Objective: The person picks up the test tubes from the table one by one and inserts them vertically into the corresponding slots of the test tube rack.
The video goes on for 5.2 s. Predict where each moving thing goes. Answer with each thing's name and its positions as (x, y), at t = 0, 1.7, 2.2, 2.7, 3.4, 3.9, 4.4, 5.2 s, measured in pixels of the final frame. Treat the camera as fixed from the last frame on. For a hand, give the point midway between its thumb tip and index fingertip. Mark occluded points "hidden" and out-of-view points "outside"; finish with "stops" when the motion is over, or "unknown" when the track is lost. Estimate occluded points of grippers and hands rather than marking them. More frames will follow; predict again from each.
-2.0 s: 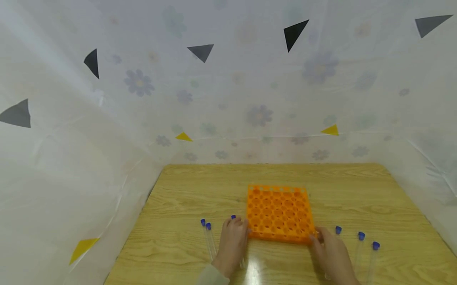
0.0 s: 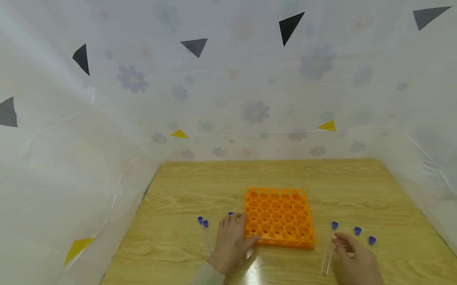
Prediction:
clear test tube with blue cap: (369, 257) (369, 257) (369, 256) (368, 254) (354, 239) (348, 233) (337, 226) (320, 226)

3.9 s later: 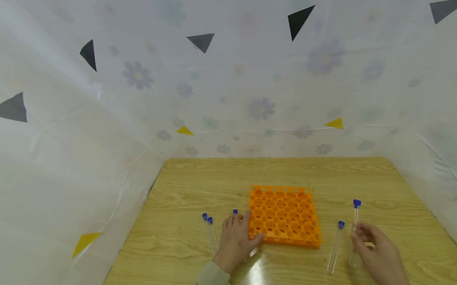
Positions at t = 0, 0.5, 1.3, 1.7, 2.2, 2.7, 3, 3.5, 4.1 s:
clear test tube with blue cap: (355, 233) (343, 225) (326, 225) (321, 226) stops
right hand: (355, 227) (344, 224) (326, 227) (323, 228) (320, 230) (321, 231) (322, 231) (323, 230) (353, 228)

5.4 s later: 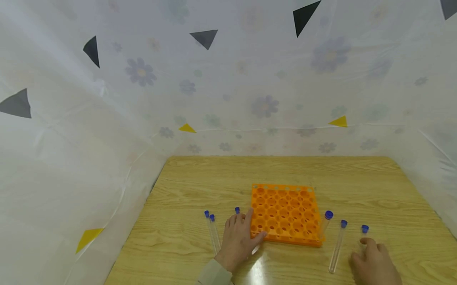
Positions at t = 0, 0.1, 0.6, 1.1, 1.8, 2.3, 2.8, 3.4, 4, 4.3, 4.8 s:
clear test tube with blue cap: (362, 251) (362, 251) (361, 251) (360, 247) (357, 235) (351, 225) (343, 222) (332, 217) (323, 215) stops
right hand: (359, 249) (359, 250) (363, 254) (361, 251) (363, 236) (356, 229) (344, 220) (331, 214) (326, 216) (323, 217) (321, 218)

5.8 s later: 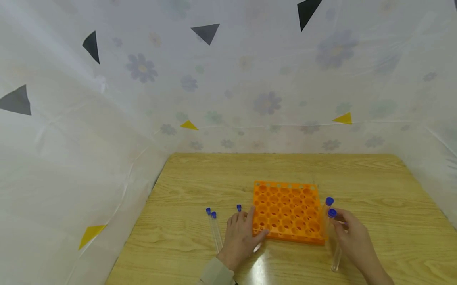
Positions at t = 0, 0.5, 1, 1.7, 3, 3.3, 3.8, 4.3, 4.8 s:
clear test tube with blue cap: (340, 247) (340, 247) (340, 247) (340, 246) (343, 244) (342, 240) (341, 228) (339, 214) (334, 208)
right hand: (333, 217) (346, 222) (347, 228) (345, 231) (345, 234) (344, 232) (342, 220) (340, 209) (337, 199)

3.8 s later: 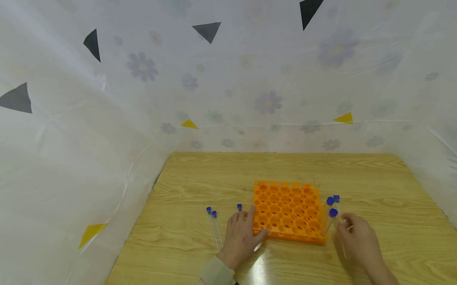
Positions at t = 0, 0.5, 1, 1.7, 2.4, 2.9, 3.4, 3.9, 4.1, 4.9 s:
clear test tube with blue cap: (341, 228) (340, 214) (334, 207) (327, 202) (322, 200) (320, 201) stops
right hand: (343, 220) (341, 208) (337, 199) (334, 193) (329, 196) (326, 199) (325, 201) (329, 202) (333, 211) (323, 231)

